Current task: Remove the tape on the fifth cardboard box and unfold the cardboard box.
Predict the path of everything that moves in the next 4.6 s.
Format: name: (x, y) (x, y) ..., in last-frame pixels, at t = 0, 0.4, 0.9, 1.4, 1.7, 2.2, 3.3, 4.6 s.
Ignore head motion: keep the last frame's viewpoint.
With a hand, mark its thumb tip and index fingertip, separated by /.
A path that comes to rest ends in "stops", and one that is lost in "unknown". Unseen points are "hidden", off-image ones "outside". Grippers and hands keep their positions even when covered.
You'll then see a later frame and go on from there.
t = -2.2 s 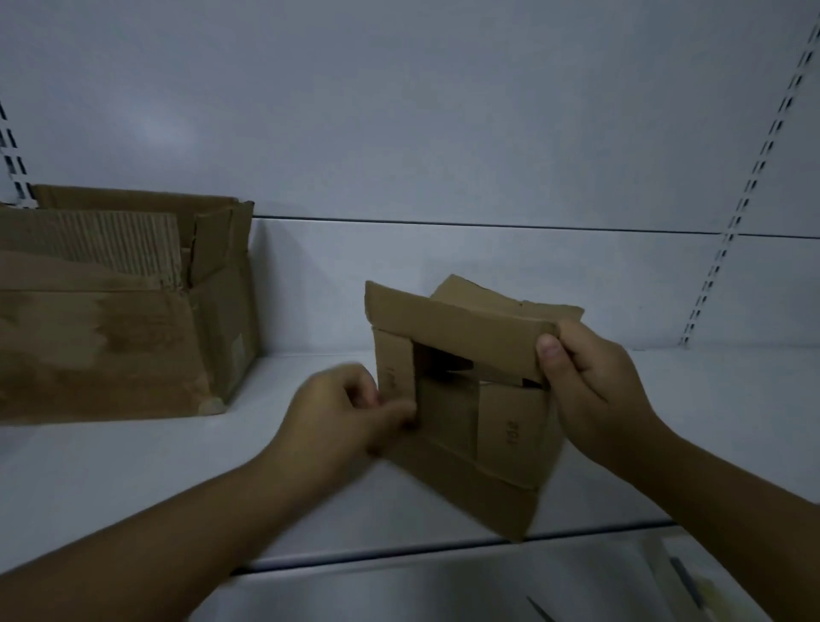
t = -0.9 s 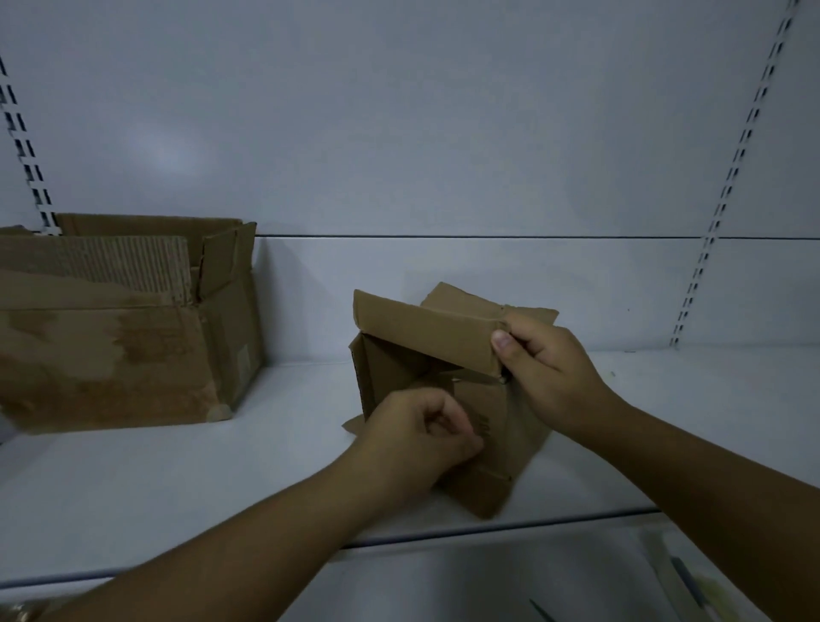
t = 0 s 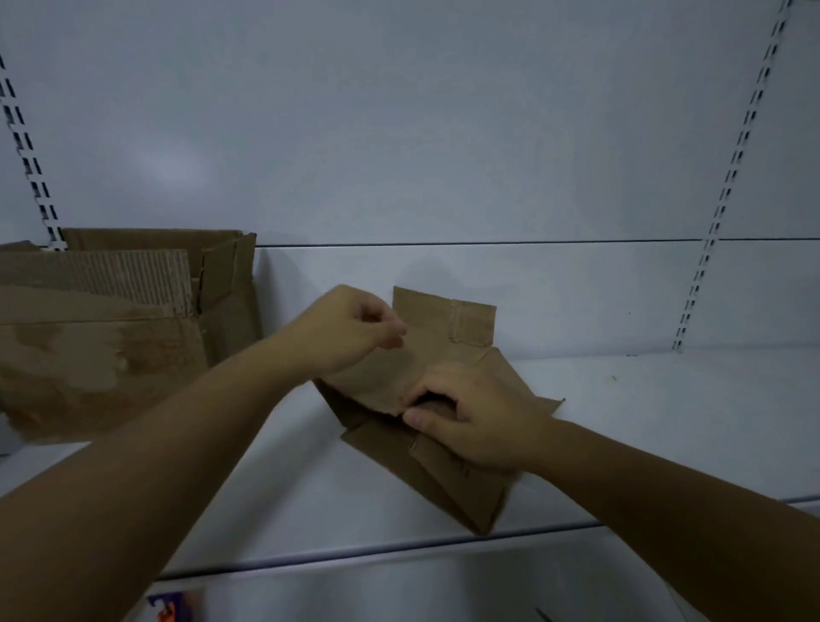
small brown cardboard box: (436, 391) (448, 423) (443, 438) (482, 459) (472, 456) (473, 447) outside outside
left hand: (408, 321)/(410, 332) (416, 389)/(431, 365) (450, 374)/(421, 397) (458, 413)/(438, 379) (454, 395)/(438, 381) (429, 381)/(412, 375) outside outside
right hand: (403, 404)/(399, 401) (510, 341)/(500, 342) (487, 401)/(471, 403) (520, 405)/(530, 396) (495, 468)/(485, 411) (521, 462)/(521, 396) outside outside

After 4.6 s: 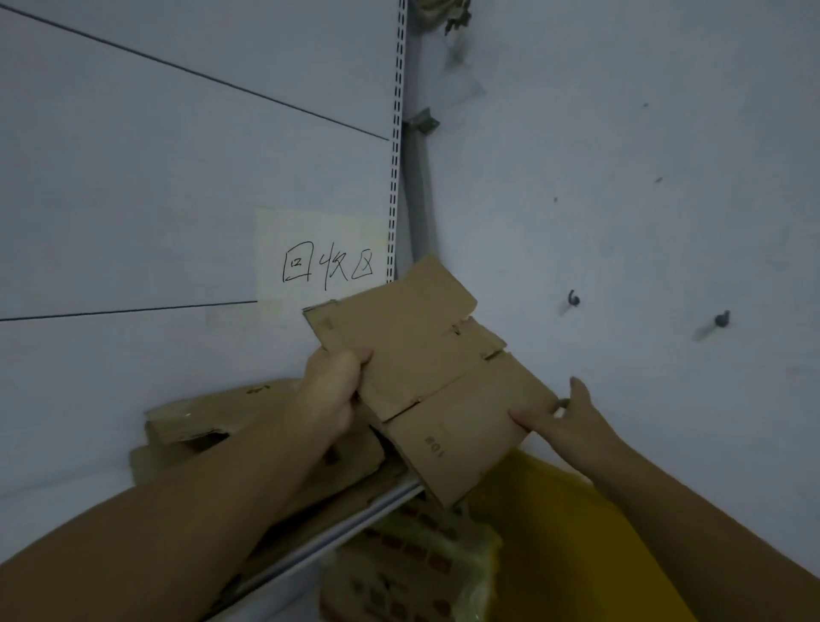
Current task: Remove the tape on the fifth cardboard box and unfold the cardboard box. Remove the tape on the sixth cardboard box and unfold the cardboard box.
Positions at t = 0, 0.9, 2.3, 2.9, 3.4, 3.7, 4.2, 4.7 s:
small brown cardboard box: (429, 372) (443, 350) (435, 372) hidden hidden hidden hidden hidden
left hand: (371, 346)/(366, 337) (378, 321)/(345, 316) (127, 412)/(67, 374) unknown
right hand: (510, 401)/(563, 372) (433, 333)/(443, 335) (292, 356)/(274, 332) unknown

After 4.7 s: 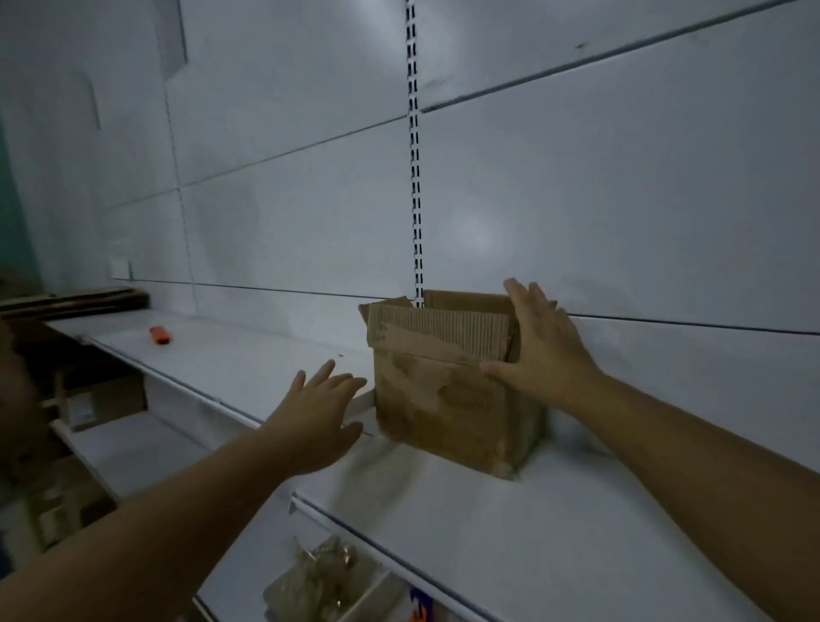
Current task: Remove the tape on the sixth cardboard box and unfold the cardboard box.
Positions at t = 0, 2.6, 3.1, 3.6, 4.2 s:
large stained cardboard box: (455, 385) (689, 522) (685, 533) (709, 587) (724, 557)
left hand: (368, 416)/(368, 369) (626, 376)/(634, 365) (627, 378)/(645, 353) (634, 372)/(629, 371) (625, 384)/(676, 397)
right hand: (474, 364)/(503, 278) outside (749, 400)/(717, 389) (694, 432)/(675, 385) (689, 415)/(669, 387)

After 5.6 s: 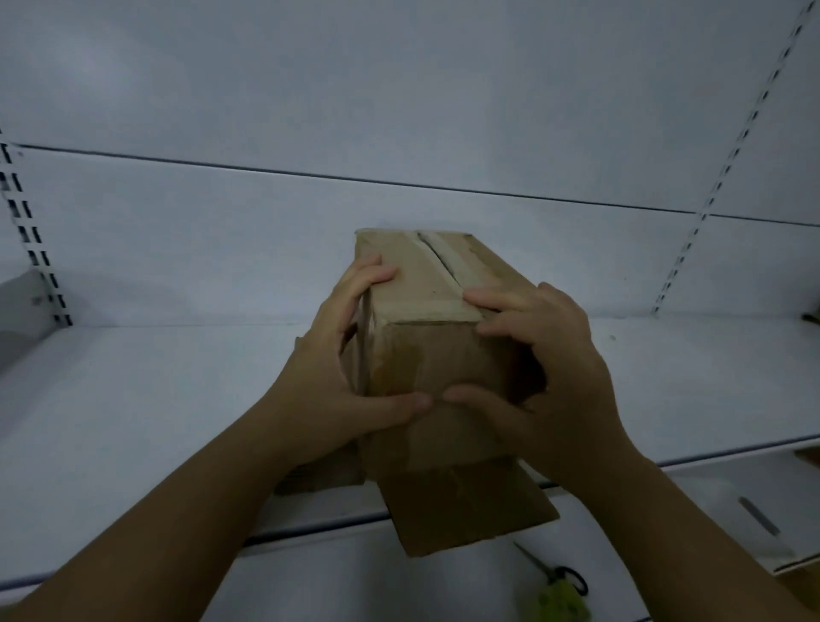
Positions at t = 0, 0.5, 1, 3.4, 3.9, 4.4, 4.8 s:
large stained cardboard box: (442, 372) (448, 370) (454, 371) hidden (476, 356) (478, 343) (485, 338)
strip of clear packing tape: (429, 314) (429, 314) (429, 314) (429, 314) (429, 314) (429, 314) (608, 314)
right hand: (445, 382)/(475, 315) (462, 389)/(482, 324) (526, 343)/(513, 346) unknown

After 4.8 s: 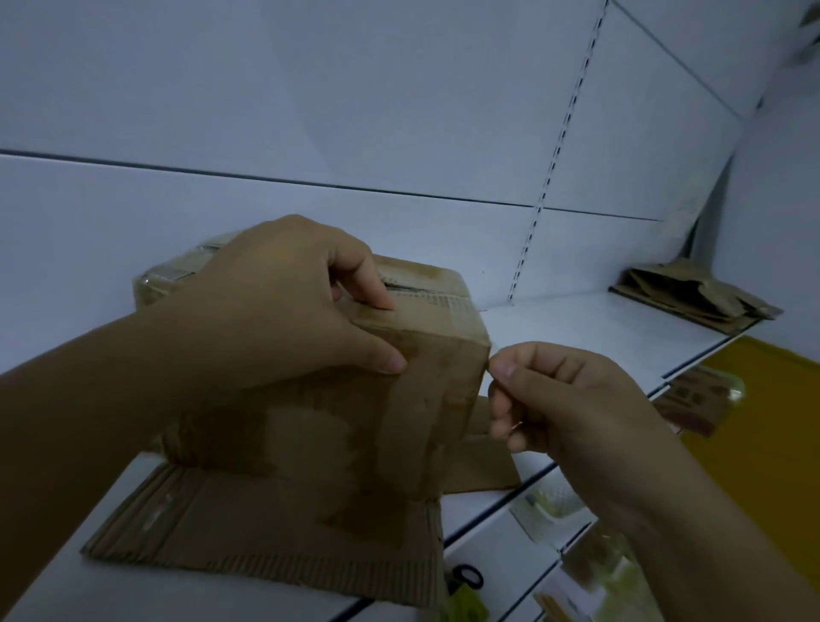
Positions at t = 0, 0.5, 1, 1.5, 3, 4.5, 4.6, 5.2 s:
large stained cardboard box: (327, 398) (328, 399) (316, 406) (317, 404) (332, 404) hidden (239, 509) (272, 444)
strip of clear packing tape: (482, 340) (486, 345) (483, 336) (482, 346) (477, 305) (295, 397) (233, 411) outside
right hand: (488, 367)/(484, 397) (504, 371)/(510, 389) (497, 384)/(492, 339) (479, 364)/(479, 348) (486, 270)/(480, 293) (449, 332)/(381, 302) (368, 300)/(299, 241) (41, 405)/(153, 340)

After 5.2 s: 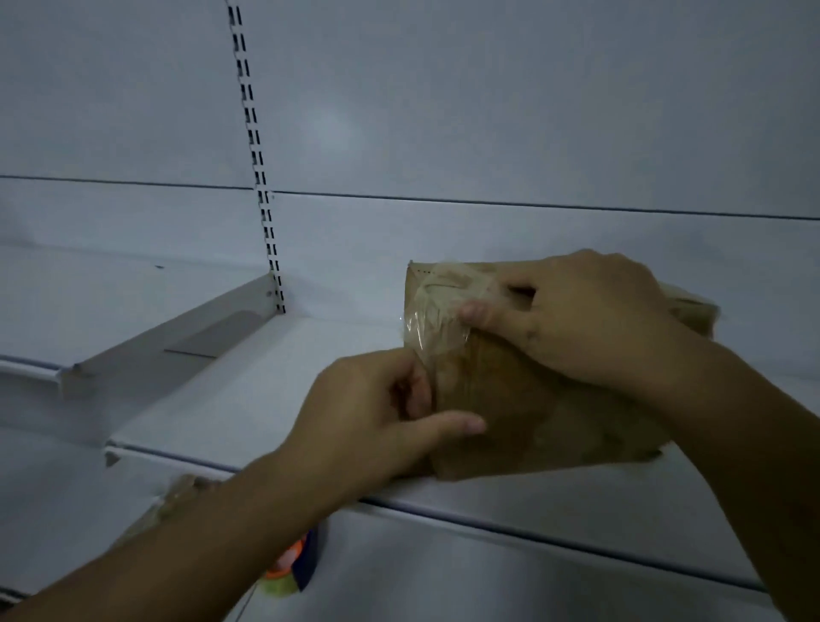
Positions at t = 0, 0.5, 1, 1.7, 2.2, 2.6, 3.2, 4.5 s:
large stained cardboard box: (545, 378) (541, 381) (538, 378) (529, 376) (513, 364) (509, 378) (529, 381) (504, 369)
strip of clear packing tape: (433, 314) (433, 323) (445, 316) (454, 290) (396, 283) (477, 284) (484, 289) (468, 283)
left hand: (482, 420)/(423, 411) (461, 382)/(437, 408) (451, 392)/(440, 339) (446, 267)/(436, 276) (402, 216)/(440, 274) (457, 279)/(487, 268) (534, 255)/(537, 270) (466, 348)/(475, 308)
right hand: (468, 304)/(493, 307) (480, 395)/(470, 286) (477, 395)/(467, 292) (472, 386)/(489, 251) (484, 356)/(474, 254) (529, 292)/(497, 277) (531, 323)/(502, 269) (468, 285)/(480, 306)

